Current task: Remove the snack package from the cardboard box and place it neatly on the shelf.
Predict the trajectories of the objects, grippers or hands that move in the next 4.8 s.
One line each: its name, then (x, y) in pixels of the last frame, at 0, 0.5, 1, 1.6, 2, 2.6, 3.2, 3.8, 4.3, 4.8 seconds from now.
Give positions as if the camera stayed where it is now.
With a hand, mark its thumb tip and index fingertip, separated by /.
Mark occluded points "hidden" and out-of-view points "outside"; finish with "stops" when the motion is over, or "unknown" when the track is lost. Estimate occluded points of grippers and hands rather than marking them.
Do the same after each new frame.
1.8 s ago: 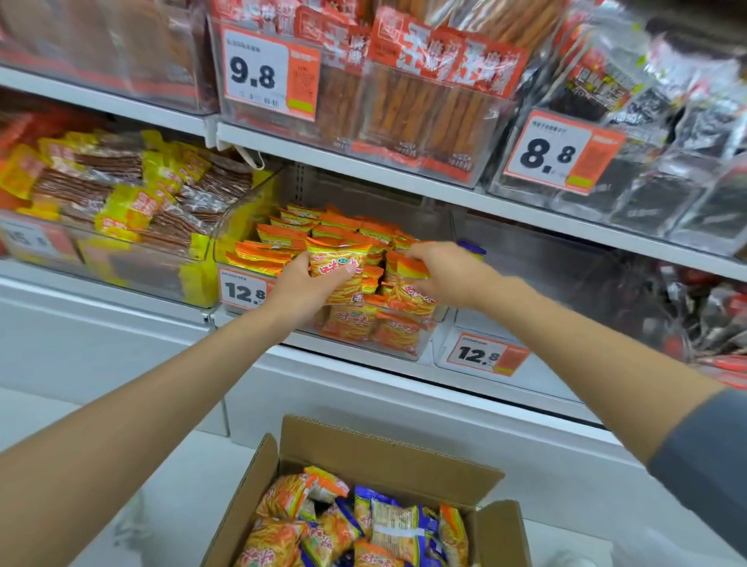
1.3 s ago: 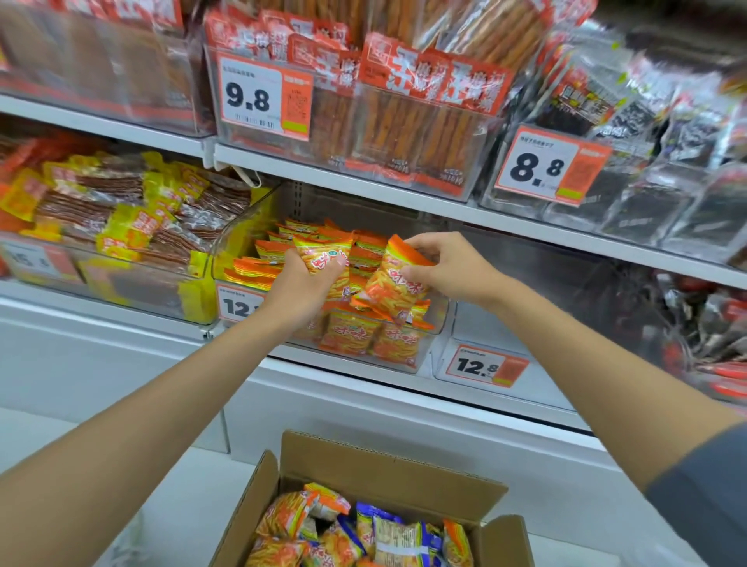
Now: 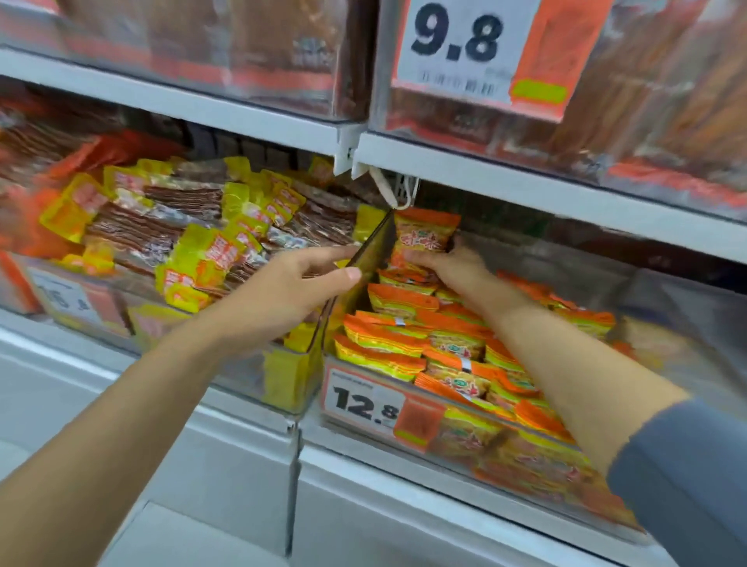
orange snack packet: hidden hidden hidden outside outside outside outside outside outside (472, 262)
left hand: (360, 267)/(367, 247) (358, 267)/(360, 240) (362, 275)/(342, 283) outside outside outside outside outside outside/(582, 563) (355, 276)/(352, 241)
right hand: (404, 253)/(429, 233) (407, 248)/(444, 209) (442, 287)/(463, 238) outside outside outside outside outside outside/(579, 515) (452, 265)/(479, 247)

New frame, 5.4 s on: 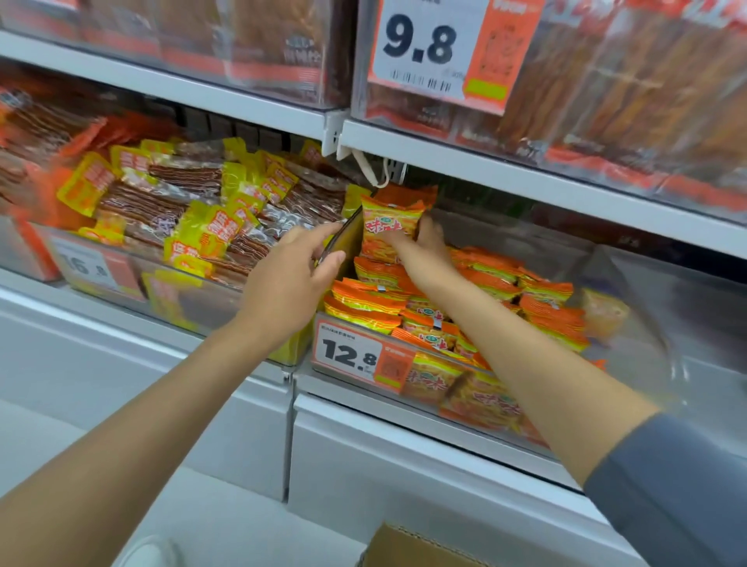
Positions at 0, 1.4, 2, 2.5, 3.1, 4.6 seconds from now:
orange snack packet: (389, 231) (387, 246) stops
orange snack packet: outside outside outside outside outside (470, 424)
left hand: (339, 247)/(338, 213) (344, 256)/(332, 221) outside outside outside (482, 401)/(447, 375)
right hand: (377, 225)/(409, 207) (404, 244)/(415, 205) outside outside outside (473, 458)/(503, 361)

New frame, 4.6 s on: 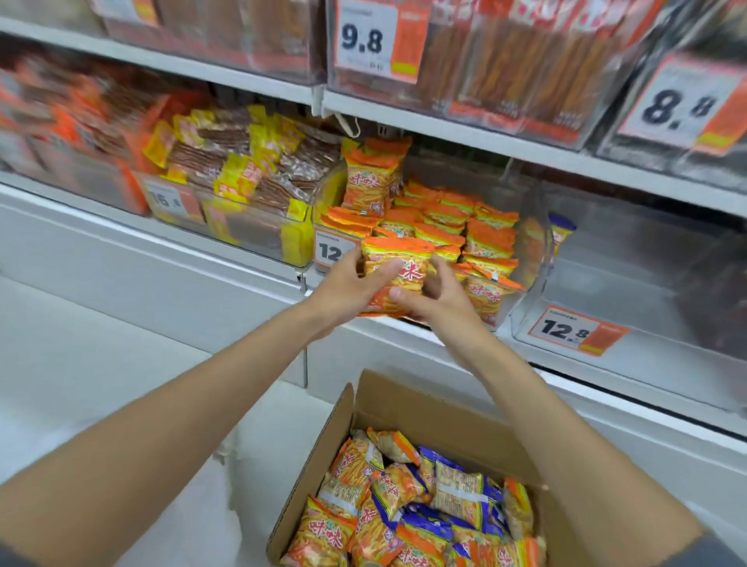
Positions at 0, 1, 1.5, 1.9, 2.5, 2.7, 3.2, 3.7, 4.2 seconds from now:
orange snack packet: (394, 276) (356, 191) (355, 194) (355, 197) stops
orange snack packet: (356, 463) (356, 463) (356, 463) (356, 463) (356, 463) (356, 463) (378, 450) (368, 422) (370, 408)
orange snack packet: hidden hidden hidden hidden (376, 527) (376, 527) (376, 527) (376, 527) (403, 476)
left hand: (400, 262)/(389, 256) (350, 190)/(342, 184) (347, 195)/(344, 168) (346, 200)/(340, 171) (386, 348)/(382, 339) (364, 407)/(361, 400) (351, 399)/(351, 397) (376, 419)/(354, 388) (378, 406)/(363, 385)
right hand: (392, 291)/(426, 249) (357, 201)/(373, 158) (353, 196)/(376, 165) (352, 205)/(387, 159) (416, 369)/(414, 341) (417, 446)/(416, 430) (391, 462)/(388, 437) (396, 454)/(396, 447) (404, 482)/(402, 455)

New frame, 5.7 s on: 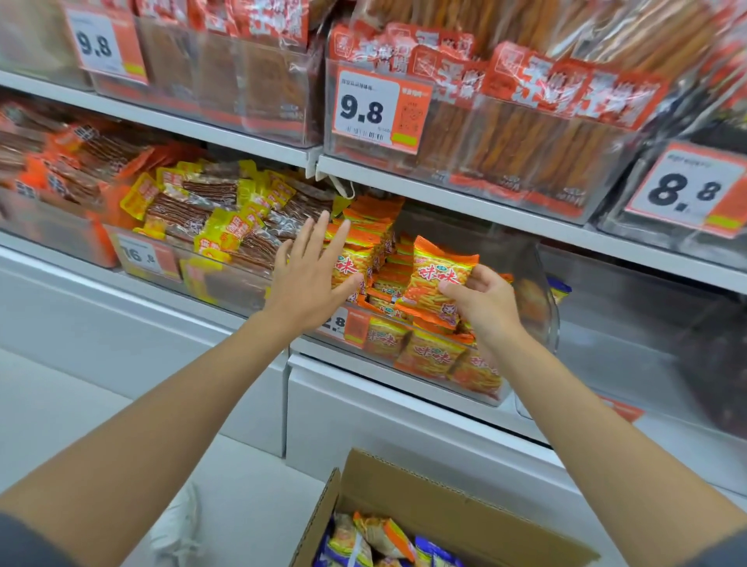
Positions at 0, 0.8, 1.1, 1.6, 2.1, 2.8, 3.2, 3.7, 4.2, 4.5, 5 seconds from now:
orange snack packet: (348, 262) (347, 267) (347, 267) (347, 268) (347, 266) (339, 276) stops
orange snack packet: (438, 284) (420, 231) (418, 225) (416, 229) (420, 213) stops
orange snack packet: outside outside outside outside outside outside outside outside (386, 551) (413, 524) hidden
orange snack packet: outside outside outside outside outside outside outside outside outside outside (468, 547)
left hand: (362, 272)/(343, 220) (354, 278)/(349, 240) (354, 278)/(349, 240) (352, 277)/(348, 240) (356, 279)/(346, 233) (392, 461)/(382, 432) (375, 553)/(370, 544) outside/(397, 566) (391, 537)/(378, 525) (445, 531)/(425, 524) (459, 522)/(448, 482)
right hand: (434, 281)/(453, 265) (415, 230)/(440, 216) (420, 226)/(445, 207) (415, 238)/(429, 214) (424, 270)/(433, 238) (448, 551)/(437, 538) outside outside outside outside/(448, 542) (435, 554)/(462, 462)

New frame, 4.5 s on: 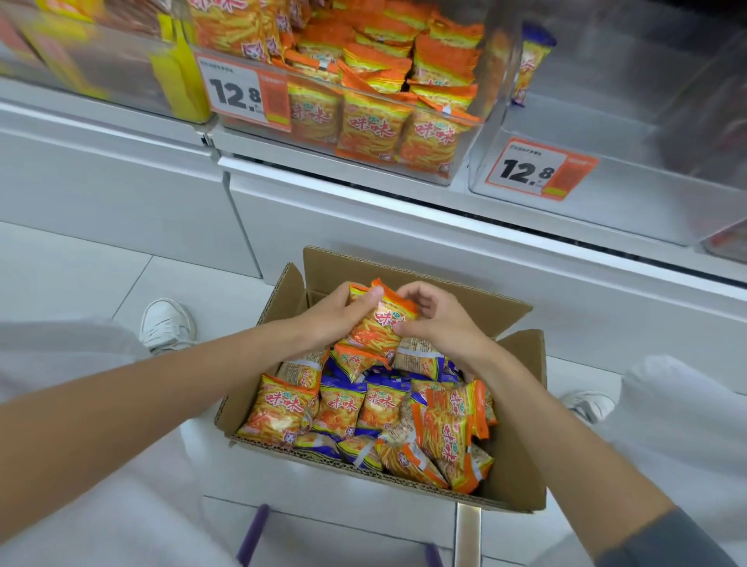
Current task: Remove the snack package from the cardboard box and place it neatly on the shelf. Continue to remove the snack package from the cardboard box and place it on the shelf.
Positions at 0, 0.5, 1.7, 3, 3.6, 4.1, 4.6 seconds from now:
orange snack packet: (381, 320) (388, 284) outside outside outside outside outside
left hand: (386, 294)/(375, 297) (394, 280)/(389, 254) (245, 9)/outside (248, 13)/outside (253, 20)/outside (351, 244)/(345, 233) (370, 333)/(365, 329)
right hand: (392, 334)/(393, 305) (373, 308)/(407, 240) outside outside outside (427, 245)/(410, 243) (431, 419)/(443, 414)

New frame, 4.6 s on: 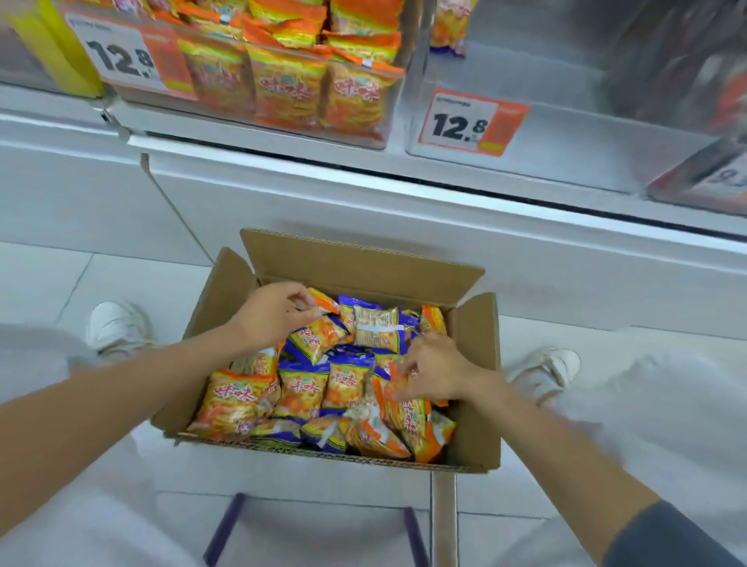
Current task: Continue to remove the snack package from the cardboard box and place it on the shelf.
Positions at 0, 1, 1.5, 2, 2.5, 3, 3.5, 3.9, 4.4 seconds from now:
orange snack packet: (403, 380) (330, 293) (325, 250) hidden hidden hidden hidden hidden hidden
orange snack packet: (411, 417) (388, 345) (354, 273) (305, 169) outside outside outside outside outside
left hand: (319, 313)/(314, 310) (340, 306)/(323, 281) (357, 274)/(336, 255) (307, 167)/(316, 163) outside outside outside outside outside
right hand: (391, 393)/(404, 387) (402, 346)/(408, 299) (356, 286)/(398, 235) (292, 194)/(341, 147) outside outside outside outside outside

